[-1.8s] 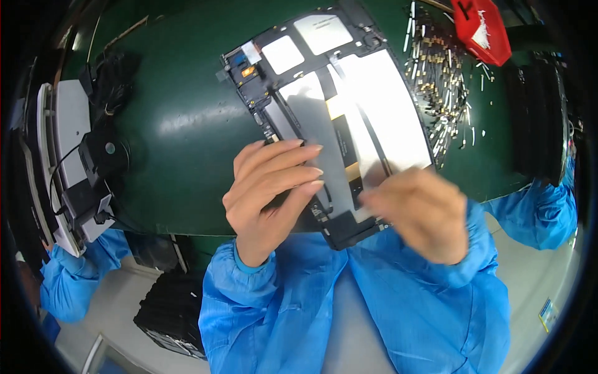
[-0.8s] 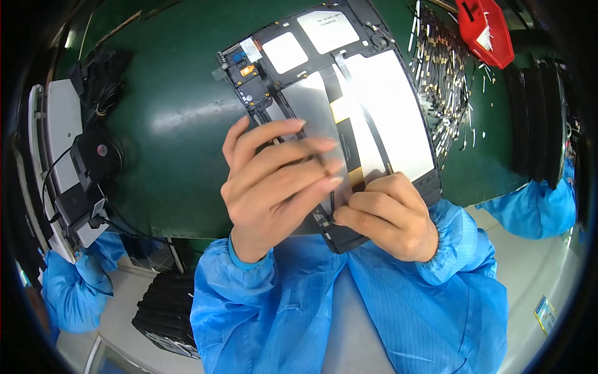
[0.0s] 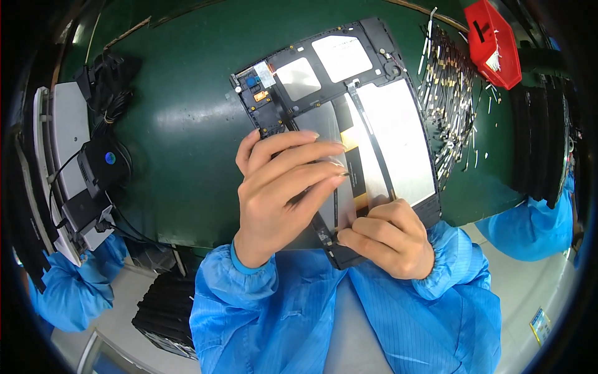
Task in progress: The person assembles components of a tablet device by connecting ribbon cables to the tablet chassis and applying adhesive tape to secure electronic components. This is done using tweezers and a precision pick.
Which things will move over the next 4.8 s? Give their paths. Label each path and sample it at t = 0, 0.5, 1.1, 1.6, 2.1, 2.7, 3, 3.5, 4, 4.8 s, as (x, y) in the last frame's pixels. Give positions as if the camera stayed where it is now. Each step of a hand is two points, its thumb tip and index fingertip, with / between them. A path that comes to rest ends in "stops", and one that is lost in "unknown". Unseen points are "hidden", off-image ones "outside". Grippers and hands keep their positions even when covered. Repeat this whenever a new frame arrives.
black and silver tablet chassis: (342, 136) (342, 136) (342, 136) (342, 136) (338, 142) outside outside outside outside hidden
thin black ribbon cable: (337, 178) (335, 164) (329, 160) (328, 169) (326, 171) (326, 171) (326, 171) hidden hidden hidden
black precision pick: hidden hidden hidden hidden hidden outside outside (463, 14) (457, 118) (402, 210)
left hand: (333, 176)/(334, 174) (331, 176)/(332, 161) (344, 226)/(322, 140) (331, 169)/(290, 103) (314, 203)/(233, 141) (156, 93)/(130, 48) (177, 63)/(158, 31) (178, 52)/(175, 21) (212, 80)/(201, 45) (319, 267)/(307, 223)
right hand: (359, 248)/(348, 233) (355, 244)/(350, 232) (343, 261)/(347, 214) (336, 276)/(335, 225) (409, 202)/(441, 145) outside outside (440, 10)/(441, 8) (451, 119)/(454, 119) (375, 219)/(378, 214)

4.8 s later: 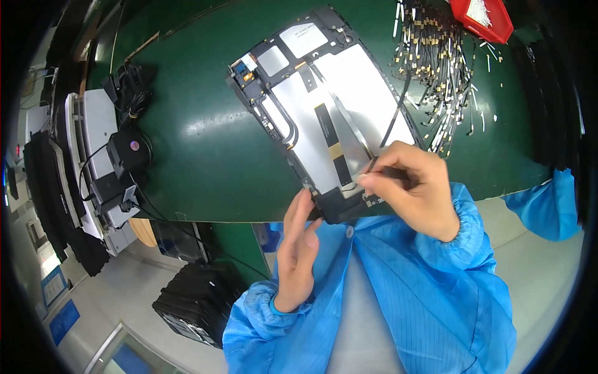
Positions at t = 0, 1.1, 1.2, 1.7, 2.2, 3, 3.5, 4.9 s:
thin black ribbon cable: (392, 126) (330, 123) (333, 146) (316, 130) (300, 242) (323, 237) (314, 171) (324, 148)
black precision pick: (394, 173) (336, 180) (335, 185) (329, 184) (330, 194) (519, 90) hidden hidden
left hand: (312, 236)/(306, 195) (307, 191)/(297, 174) (304, 192)/(297, 174) (315, 190)/(300, 173) (305, 211)/(299, 192) (329, 197)/(329, 190) (320, 168)/(309, 156) (314, 146)/(312, 141)
right hand: (364, 182)/(369, 178) (336, 187)/(337, 176) (336, 192)/(337, 181) (337, 188)/(335, 180) (333, 196)/(331, 182) (469, 61)/(465, 43) (398, 158)/(384, 142) (353, 197)/(338, 186)

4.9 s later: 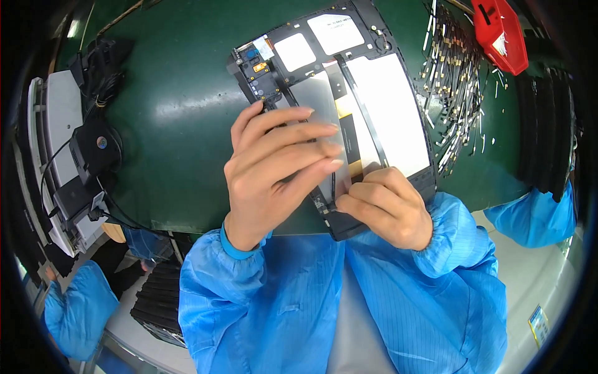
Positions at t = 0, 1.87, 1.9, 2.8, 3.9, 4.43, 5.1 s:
black and silver tablet chassis: (336, 114) (336, 114) (336, 114) (336, 114) outside outside hidden
thin black ribbon cable: (335, 159) (333, 140) (333, 140) (326, 130) outside outside hidden
left hand: (328, 158)/(329, 153) (326, 138)/(323, 132) (325, 137)/(323, 130) (319, 143)/(327, 96) (241, 9)/outside outside outside
right hand: (357, 210)/(347, 200) (356, 216)/(349, 202) (356, 217)/(349, 202) (342, 252)/(338, 189) outside outside unknown

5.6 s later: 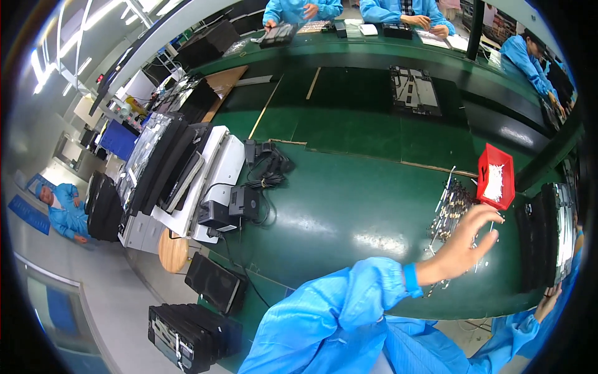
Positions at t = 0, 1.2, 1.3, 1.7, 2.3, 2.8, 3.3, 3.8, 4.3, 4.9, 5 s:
black and silver tablet chassis: (562, 234) (568, 237) (568, 238) (570, 230) (386, 232) (378, 238) (379, 244) stops
stack of tablet chassis: (548, 237) (555, 243) (554, 244) (551, 236) (399, 235) (380, 242) hidden hidden hidden hidden hidden
thin black ribbon cable: hidden hidden hidden hidden hidden hidden hidden hidden (419, 286) (416, 268) (404, 269)
left hand: (493, 236)/(499, 220) (561, 258)/(545, 233) (560, 257)/(545, 231) (551, 259)/(543, 211) (373, 273)/(356, 237) (366, 275)/(345, 246) (347, 250)/(343, 229) (351, 260)/(340, 236) (402, 308)/(408, 295) (338, 302)/(341, 285) (341, 307)/(344, 285)

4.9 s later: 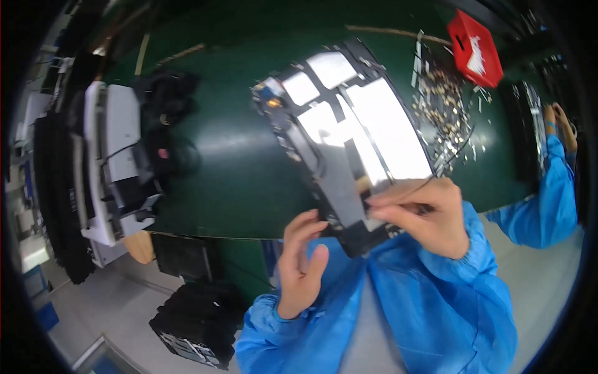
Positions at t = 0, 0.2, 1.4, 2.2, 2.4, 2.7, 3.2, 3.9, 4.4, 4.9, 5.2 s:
thin black ribbon cable: (430, 180) (410, 183) (388, 171) (337, 160) (332, 158) (325, 160) (321, 162) (337, 222) (348, 271) (330, 197) (330, 199)
black precision pick: (419, 208) (401, 202) (362, 218) (354, 220) (352, 219) (350, 221) (349, 217) (382, 259) (523, 98) (452, 175) (394, 218)
left hand: (328, 248)/(323, 222) (336, 254)/(326, 222) (323, 254)/(338, 239) (331, 233)/(322, 225) (332, 231)/(323, 223) (336, 227)/(326, 222) (334, 227)/(324, 220) (341, 259)/(333, 244) (343, 241)/(345, 236) (337, 202)/(327, 190) (336, 200)/(328, 189)
right hand: (379, 214)/(377, 202) (371, 209)/(371, 201) (367, 221)/(363, 211) (365, 225)/(367, 217) (363, 226)/(364, 216) (362, 227)/(361, 217) (363, 224)/(361, 214) (355, 251)/(349, 240) (500, 89)/(494, 75) (415, 199)/(410, 176) (376, 234)/(365, 216)

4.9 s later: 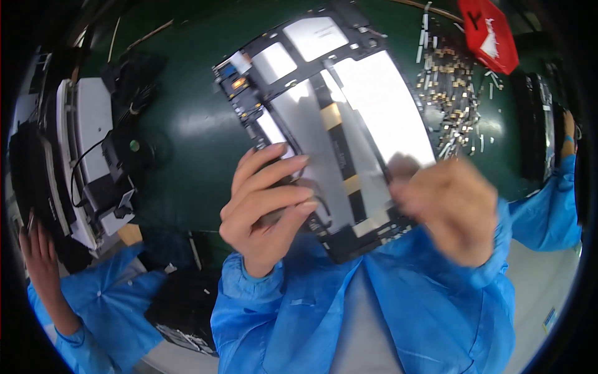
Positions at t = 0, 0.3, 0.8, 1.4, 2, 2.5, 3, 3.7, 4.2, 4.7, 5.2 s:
black and silver tablet chassis: (332, 129) (332, 129) (332, 129) (332, 129) (332, 129) (332, 129) (332, 129) (335, 127) outside outside outside
thin black ribbon cable: (308, 196) (312, 199) (324, 193) (345, 169) (351, 167) (348, 159) (339, 148) outside outside outside hidden
black precision pick: (461, 175) (387, 222) hidden hidden hidden hidden hidden hidden hidden hidden (437, 91)
left hand: (317, 202)/(303, 191) (316, 199)/(304, 189) (317, 197)/(308, 188) (317, 164)/(315, 161) (323, 164)/(318, 162) (318, 171)/(307, 151) (303, 178)/(311, 137) (298, 233)/(269, 170) (188, 117)/(184, 69) (205, 96)/(218, 54) (207, 122)/(207, 86)
right hand: (414, 202)/(408, 175) (364, 239)/(351, 221) (364, 239)/(347, 221) (359, 237)/(344, 221) (359, 237)/(344, 221) (358, 232)/(349, 225) (342, 251)/(331, 194) (411, 172)/(422, 121) outside outside (434, 92)/(439, 93)

